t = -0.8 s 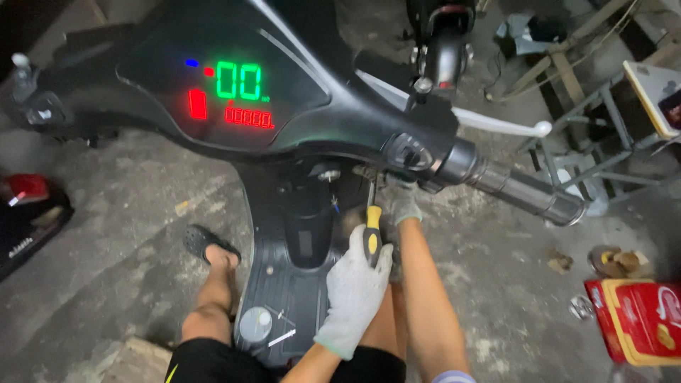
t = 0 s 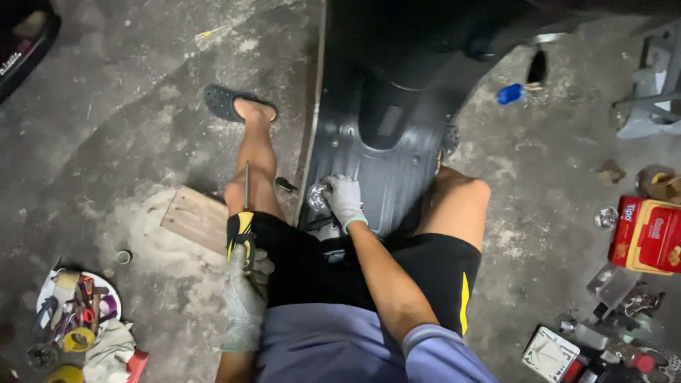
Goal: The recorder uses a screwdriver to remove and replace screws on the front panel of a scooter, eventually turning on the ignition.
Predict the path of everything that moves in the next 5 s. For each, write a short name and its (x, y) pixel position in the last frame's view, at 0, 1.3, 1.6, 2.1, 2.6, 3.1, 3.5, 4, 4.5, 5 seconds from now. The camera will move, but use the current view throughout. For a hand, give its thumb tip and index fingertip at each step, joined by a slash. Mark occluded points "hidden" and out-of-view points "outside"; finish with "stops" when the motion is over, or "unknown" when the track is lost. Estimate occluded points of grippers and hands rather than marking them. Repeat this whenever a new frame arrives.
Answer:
yellow and black screwdriver: (246, 219) (240, 220) (296, 226) (389, 243) (411, 252) (415, 247) (454, 165) (452, 151) (451, 156) (451, 158)
small metal screw: hidden hidden hidden (456, 186) (488, 202) (490, 192) (474, 96) (479, 94) (483, 93) (487, 94)
left hand: (242, 248)/(256, 255) (232, 247)/(246, 244) (282, 257)/(284, 247) (365, 281)/(362, 254) (383, 286)/(386, 265) (377, 264)/(399, 276) (432, 192)/(433, 212) (427, 175)/(446, 185) (422, 177)/(434, 194) (421, 179)/(442, 194)
right hand: (324, 190)/(324, 182) (320, 190)/(322, 188) (339, 165)/(335, 157) (458, 191)/(447, 189) (496, 204)/(479, 202) (495, 194)/(481, 186) (483, 104)/(474, 92) (464, 107)/(460, 97) (492, 96)/(487, 75) (495, 96)/(485, 81)

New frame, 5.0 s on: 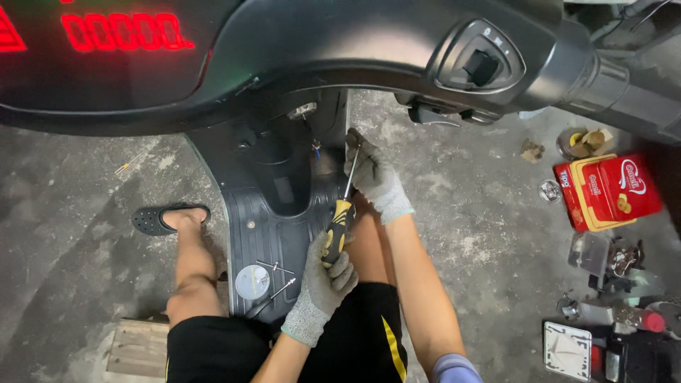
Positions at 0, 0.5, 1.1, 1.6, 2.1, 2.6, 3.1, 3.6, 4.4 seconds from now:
yellow and black screwdriver: (343, 207) (344, 184) (346, 173) (344, 168) (346, 165) (338, 168) (340, 165) (341, 161) (339, 168)
left hand: (323, 235)/(348, 241) (332, 206)/(355, 211) (341, 185)/(359, 190) (343, 183)/(350, 188) (346, 191)/(355, 189) (340, 198)/(339, 194) (350, 192)/(347, 190) (354, 194)/(339, 186) (340, 191)/(349, 192)
right hand: (366, 143)/(354, 134) (355, 130)/(349, 129) (361, 122)/(357, 121) (354, 142)/(358, 137) (348, 153)/(348, 141) (334, 161)/(338, 149) (336, 150)/(339, 144) (335, 159)/(340, 151) (338, 153)/(336, 160)

